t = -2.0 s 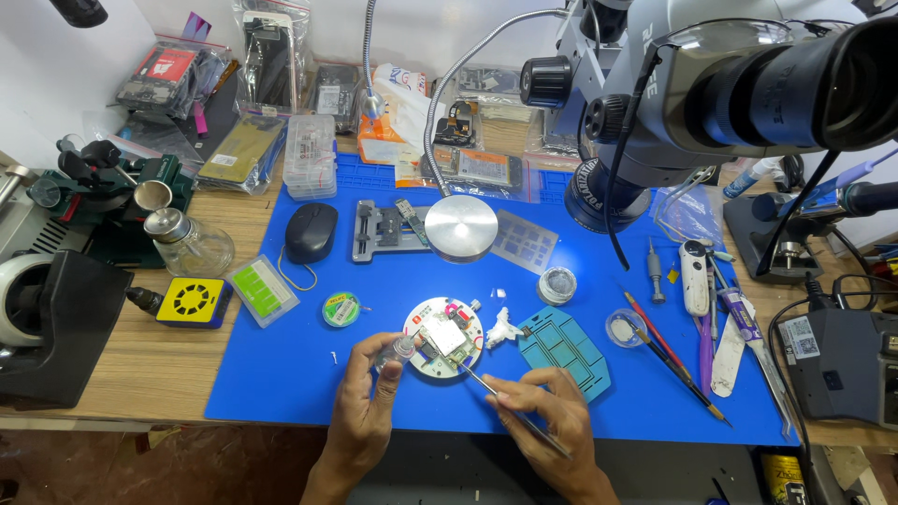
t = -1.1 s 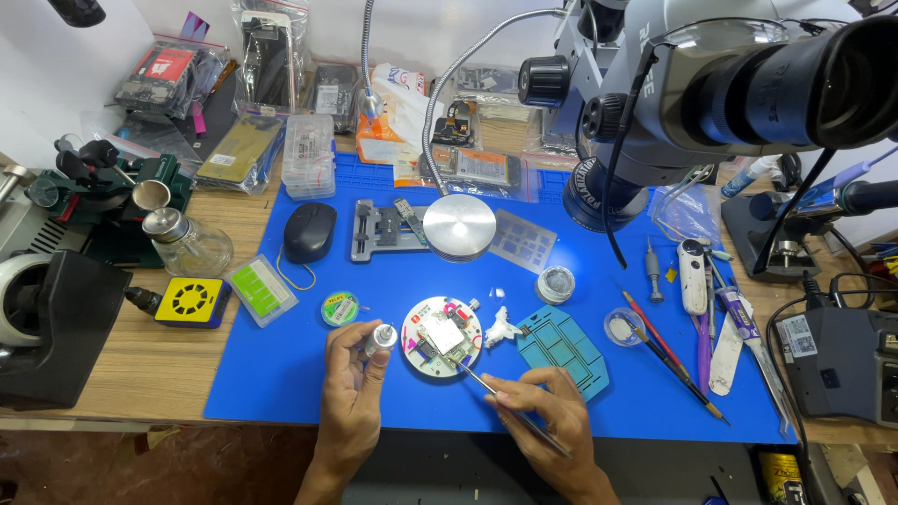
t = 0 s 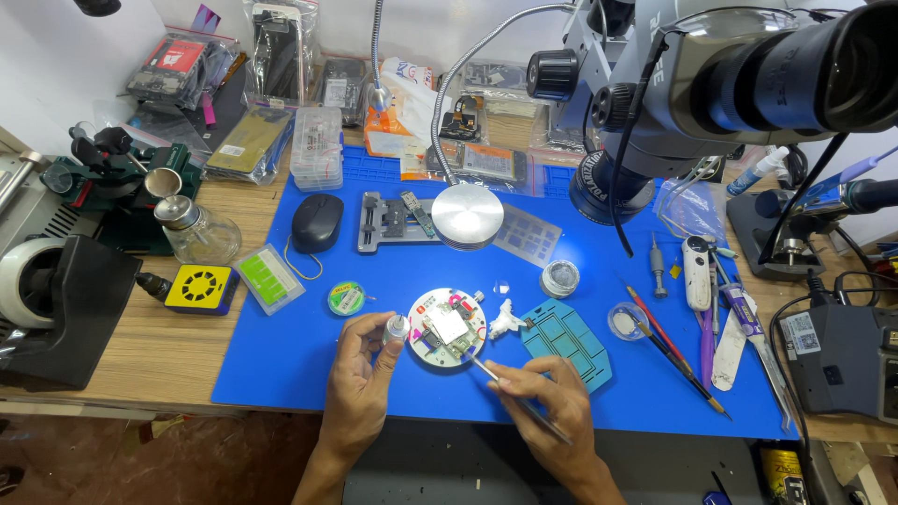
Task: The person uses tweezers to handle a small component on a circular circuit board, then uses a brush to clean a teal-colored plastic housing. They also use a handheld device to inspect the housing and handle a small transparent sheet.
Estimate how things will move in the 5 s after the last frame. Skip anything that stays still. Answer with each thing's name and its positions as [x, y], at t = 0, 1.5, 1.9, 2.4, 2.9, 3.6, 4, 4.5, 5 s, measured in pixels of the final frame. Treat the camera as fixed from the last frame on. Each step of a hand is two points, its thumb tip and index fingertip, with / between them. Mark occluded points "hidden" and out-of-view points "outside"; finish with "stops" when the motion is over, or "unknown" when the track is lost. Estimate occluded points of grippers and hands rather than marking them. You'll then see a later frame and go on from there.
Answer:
small clear needle bottle: [394, 331] [393, 332] [394, 333] [399, 332] [402, 324] [371, 326] [377, 325] [421, 340] [413, 334]
metal tweezers: [522, 401] [543, 427] [558, 436] [671, 413] [759, 419] [460, 343] [450, 299] [586, 335] [517, 358]
round white holder with circuit board: [446, 327] [446, 327] [446, 327] [446, 327] [446, 327] [446, 318] [439, 295] stops
teal octagonal plastic plate: [565, 345] [565, 345] [565, 345] [565, 345] [565, 345] [565, 345] [565, 345] [565, 341] [503, 370]
left hand: [396, 342]/[395, 316] [398, 343]/[392, 318] [402, 344]/[392, 318] [405, 344]/[393, 318] [408, 340]/[394, 313] [377, 339]/[364, 317] [386, 341]/[373, 315] [427, 356]/[415, 328] [418, 348]/[407, 317]
right hand: [493, 388]/[497, 379] [500, 386]/[503, 382] [516, 390]/[527, 384] [610, 379]/[619, 368] [692, 382]/[666, 362] [460, 368]/[437, 263] [464, 337]/[433, 249] [543, 375]/[598, 306] [513, 419]/[510, 322]

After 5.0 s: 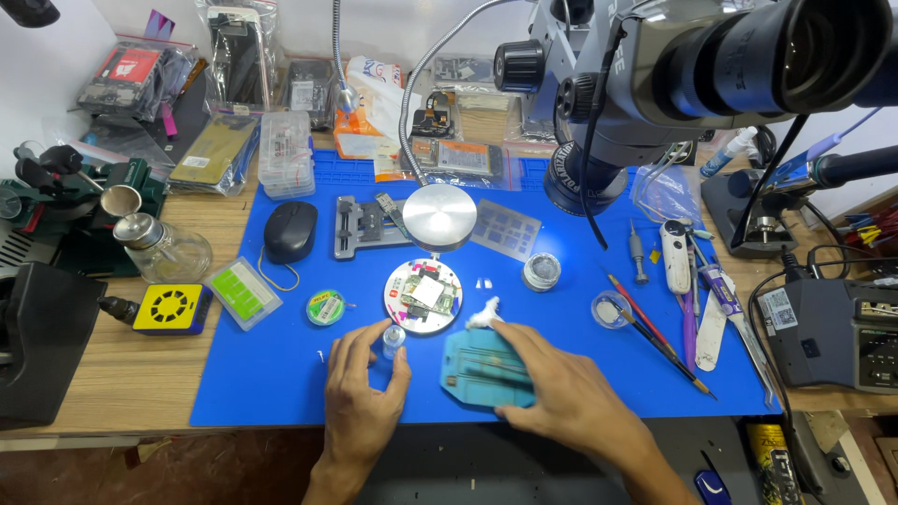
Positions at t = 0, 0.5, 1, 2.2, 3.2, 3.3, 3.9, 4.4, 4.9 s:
metal tweezers: [491, 363] [528, 322] [580, 338] stops
teal octagonal plastic plate: [488, 369] [480, 362] [461, 353] [482, 366] [473, 361] [473, 361] [473, 361] [481, 360] [492, 363]
tiny square chip: hidden [440, 376] [440, 375] [461, 337] [460, 352] stops
left hand: [401, 353]/[387, 322] [404, 355]/[381, 318] [394, 363]/[372, 325] [455, 348]/[455, 330] [429, 357]/[430, 336] [423, 359]/[424, 338] [416, 360]/[417, 344] [391, 369]/[379, 364] [395, 367]/[380, 359]
right hand: [500, 417]/[492, 320] [539, 334]/[534, 306] [443, 379]/[449, 372] [467, 347]/[468, 326] [465, 358]/[468, 346] [466, 359]/[468, 348] [472, 355]/[477, 349] [490, 405]/[502, 316] [474, 421]/[523, 329]

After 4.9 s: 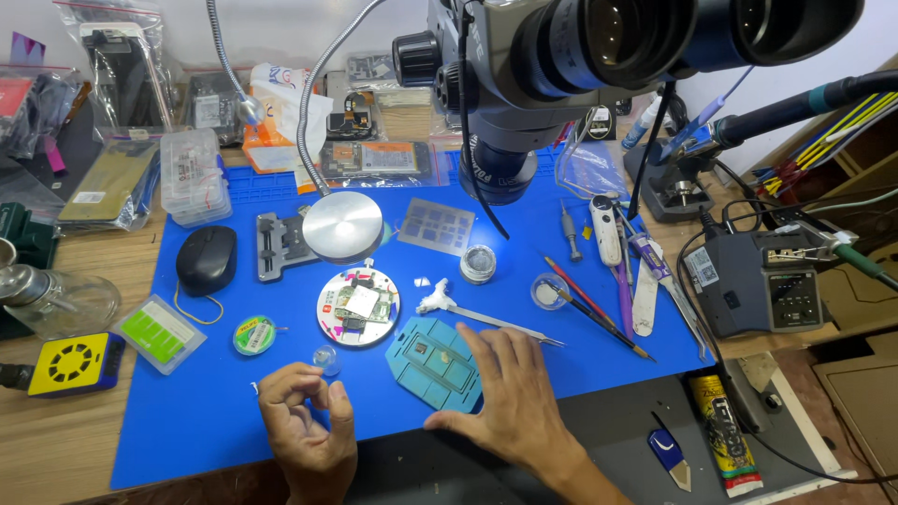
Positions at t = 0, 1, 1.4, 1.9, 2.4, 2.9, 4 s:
small round silver jar: [478, 262] [478, 262] [478, 262] [478, 262] [478, 262] [478, 262] [500, 232]
black-handled precision knife: [606, 323] [606, 323] [567, 320] [581, 312] [594, 282] [582, 290] [582, 290]
left hand: [334, 386]/[316, 381] [299, 395]/[286, 397] [197, 391]/[185, 379] [256, 388]/[251, 370] [273, 388]/[263, 367] [265, 384]/[249, 368] [276, 393]/[261, 368]
right hand: [425, 427]/[463, 326] [575, 287]/[577, 273] [558, 306]/[552, 293] [604, 284]/[596, 269] [601, 297]/[603, 285] [676, 254]/[670, 238] [494, 254]/[493, 193]

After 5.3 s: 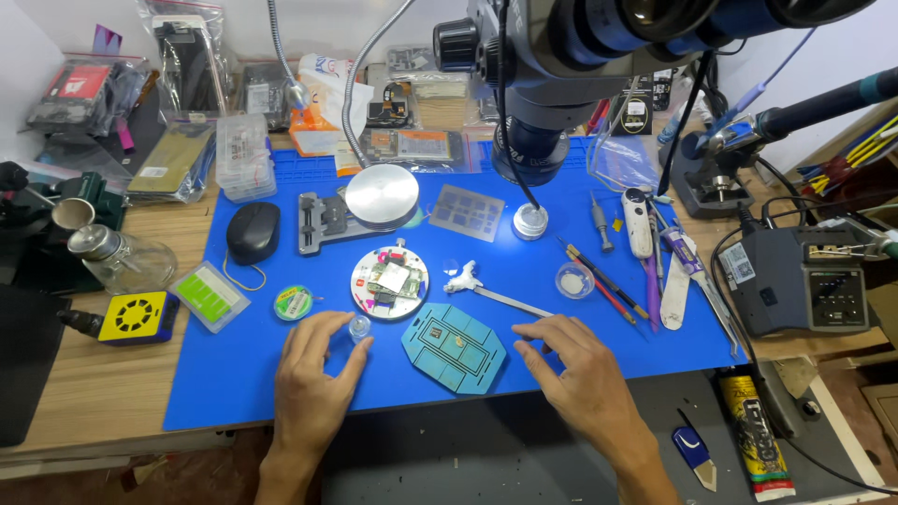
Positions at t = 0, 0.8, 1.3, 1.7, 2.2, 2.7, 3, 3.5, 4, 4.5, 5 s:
small clear needle bottle: [359, 330] [382, 340] [404, 342] [409, 339] [407, 340] [415, 342] [415, 342] [417, 342] [389, 347] [416, 342] [407, 340]
purple toothbrush: [652, 290] [658, 273] [710, 299] [506, 324] [518, 287] [529, 284] [524, 289] [526, 292] [503, 326] [508, 324] [500, 328]
left hand: [366, 343]/[354, 319] [391, 354]/[384, 313] [406, 352]/[407, 316] [409, 351]/[410, 316] [406, 352]/[407, 317] [402, 350]/[412, 318] [403, 350]/[413, 318] [402, 347]/[415, 320] [399, 359]/[394, 327] [401, 349]/[412, 318] [403, 349]/[409, 317]
right hand: [518, 351]/[511, 330] [664, 287]/[671, 277] [718, 310]/[725, 319] [500, 350]/[502, 343] [522, 304]/[537, 308] [556, 307]/[550, 292] [551, 315]/[544, 295] [551, 319]/[545, 300] [529, 345]/[518, 326] [534, 345]/[525, 325] [527, 349]/[518, 327]

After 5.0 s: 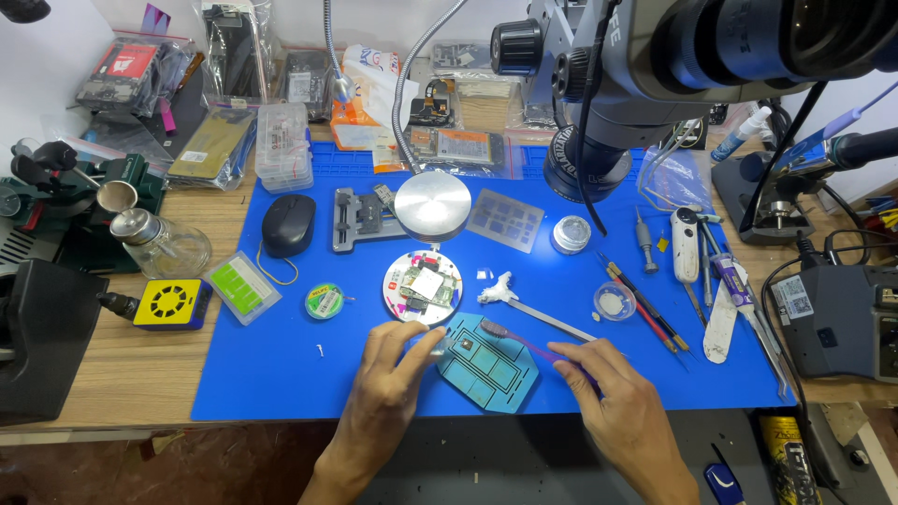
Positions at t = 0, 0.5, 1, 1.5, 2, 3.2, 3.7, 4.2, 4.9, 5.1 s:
small clear needle bottle: [434, 351] [411, 345] [402, 342] [396, 341] [400, 340] [447, 356] [415, 340] [408, 339] [405, 341] [401, 340]
purple toothbrush: [533, 348] [507, 361] [513, 355] [527, 350] [535, 341] [539, 343] [522, 352] [512, 352] [525, 354] [529, 343]
left hand: [430, 360]/[439, 329] [413, 354]/[418, 324] [407, 354]/[405, 321] [401, 353]/[399, 321] [405, 355]/[403, 322] [416, 360]/[447, 337] [413, 354]/[416, 323] [410, 354]/[410, 321] stops
right hand: [559, 372]/[549, 346] [533, 381]/[524, 360] [540, 378]/[531, 354] [555, 370]/[545, 349] [564, 356]/[552, 336] [568, 360]/[555, 338] [552, 372]/[539, 353] [535, 366]/[528, 350] [564, 372]/[551, 351] [563, 362]/[548, 341]

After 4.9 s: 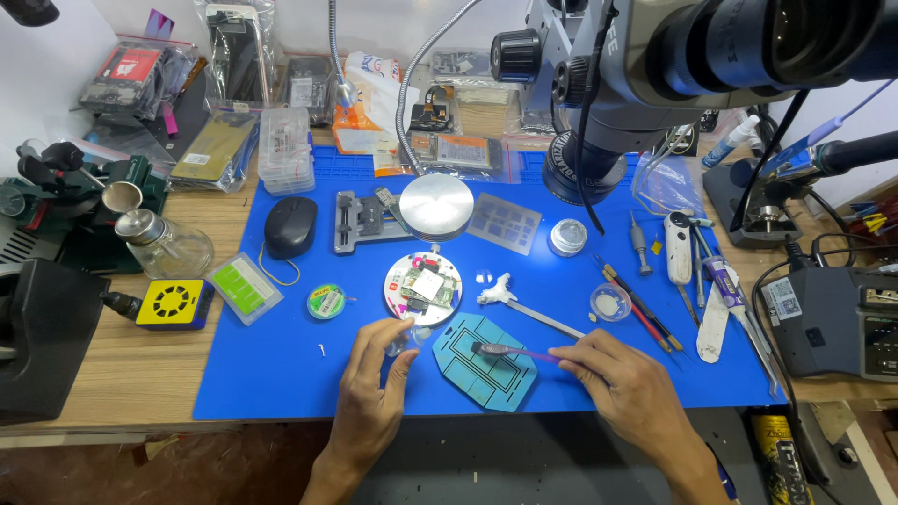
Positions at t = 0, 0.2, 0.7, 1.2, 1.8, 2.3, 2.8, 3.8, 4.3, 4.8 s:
small clear needle bottle: [408, 339] [404, 339] [431, 364] [444, 361] [445, 362] [445, 369] [422, 369] [416, 382] [386, 367] [424, 364]
purple toothbrush: [525, 353] [529, 342] [525, 343] [530, 344] [520, 355] [513, 358] [519, 356] [541, 319] [544, 349] [560, 343]
left hand: [411, 353]/[411, 321] [409, 353]/[408, 321] [441, 376]/[442, 346] [455, 374]/[450, 344] [454, 376]/[452, 347] [455, 384]/[455, 349] [436, 384]/[427, 354] [427, 386]/[426, 370] [397, 368]/[398, 348] [454, 383]/[452, 348]
right hand: [564, 370]/[551, 350] [562, 360]/[548, 340] [549, 361]/[537, 338] [552, 358]/[548, 353] [538, 363]/[537, 366] [533, 367]/[534, 371] [515, 402]/[527, 348] [538, 344]/[522, 322] [541, 371]/[530, 347] [571, 362]/[567, 352]

